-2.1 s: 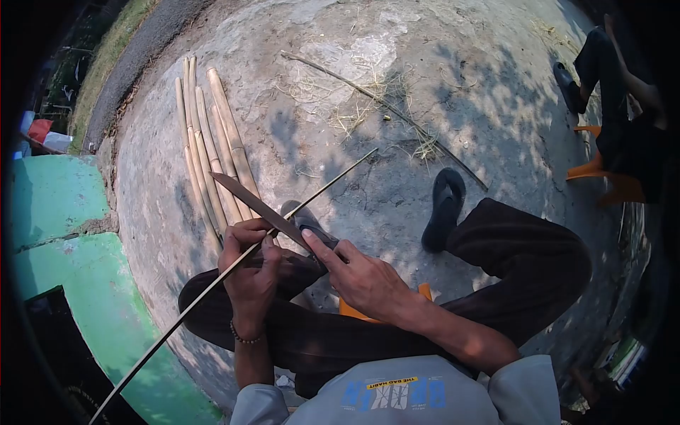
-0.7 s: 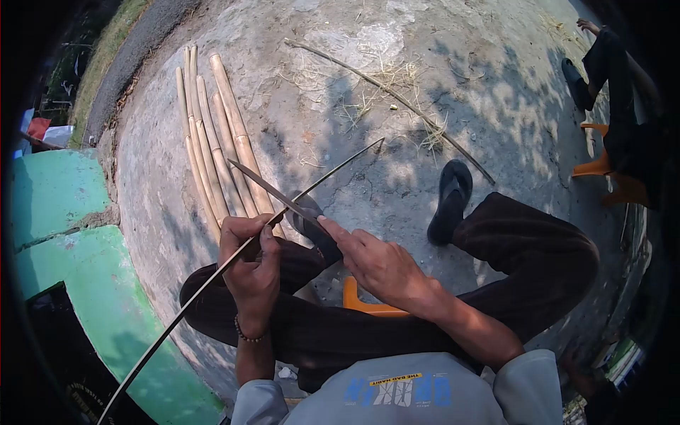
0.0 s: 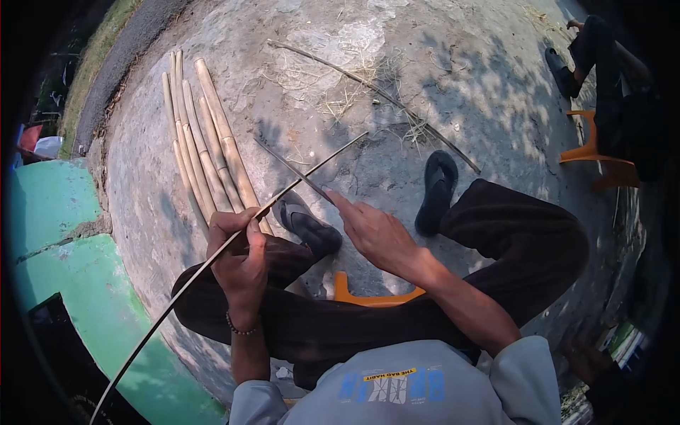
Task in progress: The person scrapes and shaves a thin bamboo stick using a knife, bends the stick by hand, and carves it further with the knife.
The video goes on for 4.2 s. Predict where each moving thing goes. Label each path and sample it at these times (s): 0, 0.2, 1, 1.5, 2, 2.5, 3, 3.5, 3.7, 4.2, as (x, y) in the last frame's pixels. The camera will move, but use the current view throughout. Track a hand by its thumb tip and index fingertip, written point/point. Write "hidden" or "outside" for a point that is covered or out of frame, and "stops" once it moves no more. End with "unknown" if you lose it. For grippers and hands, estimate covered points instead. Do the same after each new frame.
thin bamboo stick: (231, 241) (224, 247) (225, 253) (229, 244) (244, 245) (223, 256) (219, 251) (230, 255) (223, 239) (224, 221)
knife with wooden handle: (313, 186) (343, 173) (371, 171) (310, 180) (353, 164) (360, 169) (363, 156) (374, 160) (338, 159) (351, 161)
left hand: (252, 220)/(245, 218) (252, 222)/(247, 221) (268, 213)/(262, 212) (265, 205)/(258, 203) (270, 217)/(267, 213) (267, 216)/(265, 216) (274, 213)/(267, 209) (283, 219)/(278, 214) (271, 205)/(263, 198) (249, 202)/(241, 199)
right hand: (350, 221)/(336, 188) (364, 204)/(353, 178) (375, 187)/(376, 169) (356, 212)/(340, 180) (376, 188)/(369, 165) (378, 194)/(370, 173) (380, 180)/(375, 161) (385, 184)/(380, 160) (359, 187)/(353, 159) (368, 191)/(364, 166)

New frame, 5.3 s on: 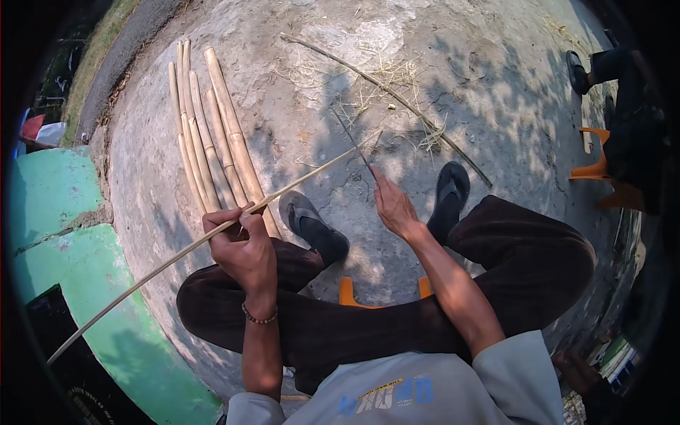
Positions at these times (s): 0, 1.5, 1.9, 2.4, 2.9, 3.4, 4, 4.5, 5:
thin bamboo stick: (218, 231) (225, 217) (226, 215) (233, 219) (223, 219) (241, 228) (217, 233) (240, 262) (273, 259)
knife with wooden handle: (364, 159) (384, 153) (366, 155) (377, 142) (389, 140) (360, 167) (365, 133) (365, 158) (369, 164)
left hand: (245, 209)/(236, 209) (224, 207)/(220, 210) (228, 203)/(223, 207) (237, 207)/(231, 209) (229, 205)/(224, 209) (262, 213)/(255, 213) (238, 214)/(231, 214) (275, 231)/(272, 222) (300, 236)/(299, 230)
right hand: (380, 186)/(380, 162) (392, 171)/(392, 151) (379, 178)/(376, 156) (385, 164)/(383, 143) (405, 162)/(401, 142) (380, 186)/(373, 169) (367, 153)/(367, 140) (373, 176)/(372, 169) (381, 185)/(383, 181)

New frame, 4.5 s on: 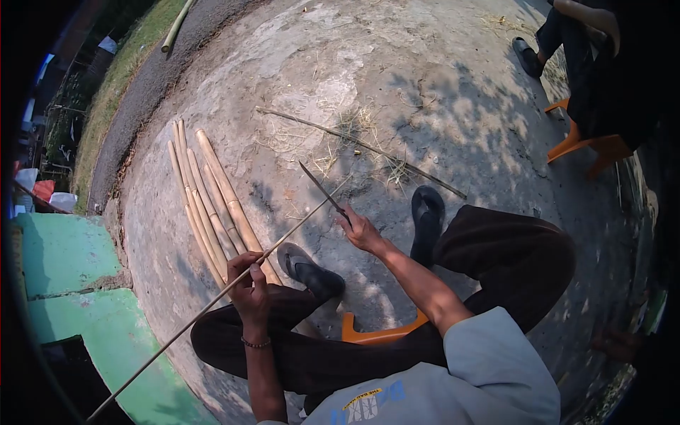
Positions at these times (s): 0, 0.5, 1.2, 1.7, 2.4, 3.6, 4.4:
thin bamboo stick: (232, 286) (253, 280) (239, 275) (224, 266) (221, 264) (227, 259) (220, 261)
knife with wooden handle: (331, 201) (339, 205) (369, 190) (368, 190) (359, 200) (343, 202) (366, 199)
left hand: (255, 262)/(252, 256) (272, 263)/(270, 258) (258, 257)/(256, 251) (232, 252)/(233, 252) (233, 250)/(233, 248) stops
right hand: (340, 214)/(341, 209) (353, 222)/(356, 218) (379, 198)/(380, 195) (379, 200)/(382, 197) (367, 209)/(371, 211) (356, 212)/(359, 214) (375, 209)/(378, 210)

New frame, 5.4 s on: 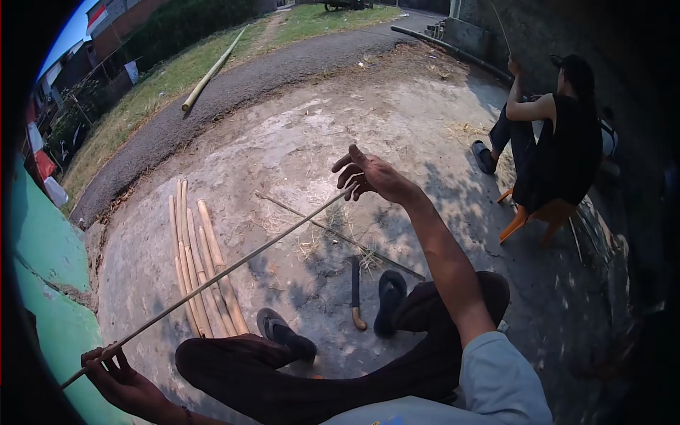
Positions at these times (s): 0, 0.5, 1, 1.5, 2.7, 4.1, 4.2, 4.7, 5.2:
thin bamboo stick: (207, 284) (280, 223) (246, 260) (251, 253) (238, 264) (226, 264) (223, 263) (204, 262) (198, 262)
left hand: (87, 364)/(91, 347) (104, 266)/(105, 247) (104, 284)/(104, 269) (125, 287)/(129, 276) (141, 279)/(144, 269) (150, 276)/(154, 268) (151, 275)/(155, 267) (159, 266)/(166, 259) (188, 261)/(192, 253)
right hand: (352, 144)/(336, 170) (414, 195)/(406, 185) (393, 223)/(397, 218) (381, 200)/(382, 199) (356, 246)/(352, 237) (344, 249)/(340, 241) (345, 247)/(340, 239) (354, 237)/(348, 231) (352, 234)/(351, 230)

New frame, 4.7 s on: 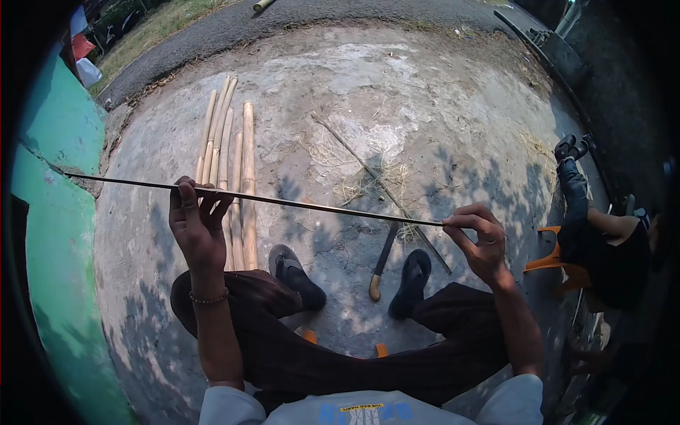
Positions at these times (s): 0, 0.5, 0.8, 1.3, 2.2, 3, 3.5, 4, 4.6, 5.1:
thin bamboo stick: (253, 198) (241, 193) (271, 199) (292, 198) (293, 205) (322, 202) (319, 205) (313, 214) (289, 219) (272, 209)
left hand: (180, 186)/(194, 176) (227, 188)/(235, 178) (296, 207)/(305, 200) (335, 224)/(349, 208) (269, 193)/(278, 176) (220, 186)/(227, 167) (221, 187)/(229, 167) (193, 192)/(198, 165) (186, 198)/(190, 167) (168, 189)/(172, 167)
right hand: (447, 227)/(447, 219) (446, 223)/(446, 218) (431, 239)/(430, 229) (428, 258)/(427, 257) (485, 201)/(481, 194) (474, 236)/(478, 212) (466, 229)/(468, 222) (489, 210)/(472, 218) (444, 246)/(442, 241) (446, 243)/(443, 238)

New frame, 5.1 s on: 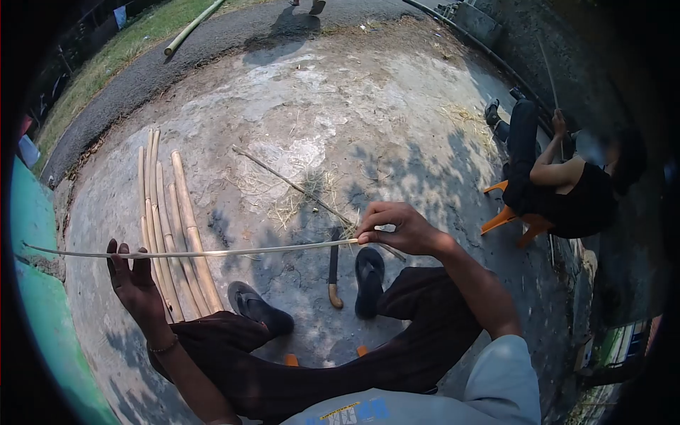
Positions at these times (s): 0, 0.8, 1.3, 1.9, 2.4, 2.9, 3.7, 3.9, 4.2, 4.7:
thin bamboo stick: (193, 254) (199, 247) (216, 249) (208, 258) (194, 241) (209, 242) (165, 242) (164, 243) (161, 242) (178, 239)
left hand: (113, 259)/(111, 238) (132, 245)/(140, 244) (135, 242)/(145, 245) (155, 250)/(159, 250) (145, 243)/(149, 243) (126, 247)/(132, 247) (156, 241)/(170, 239) (161, 242)/(169, 242) (198, 236)/(205, 240) (203, 239)/(209, 243)
right hand: (362, 239)/(359, 236) (353, 243)/(347, 227) (352, 244)/(342, 227) (352, 240)/(351, 237) (380, 198)/(389, 200) (379, 212)/(374, 205) (388, 220)/(383, 214) (381, 221)/(374, 211) (367, 224)/(361, 213) (360, 237)/(355, 223)

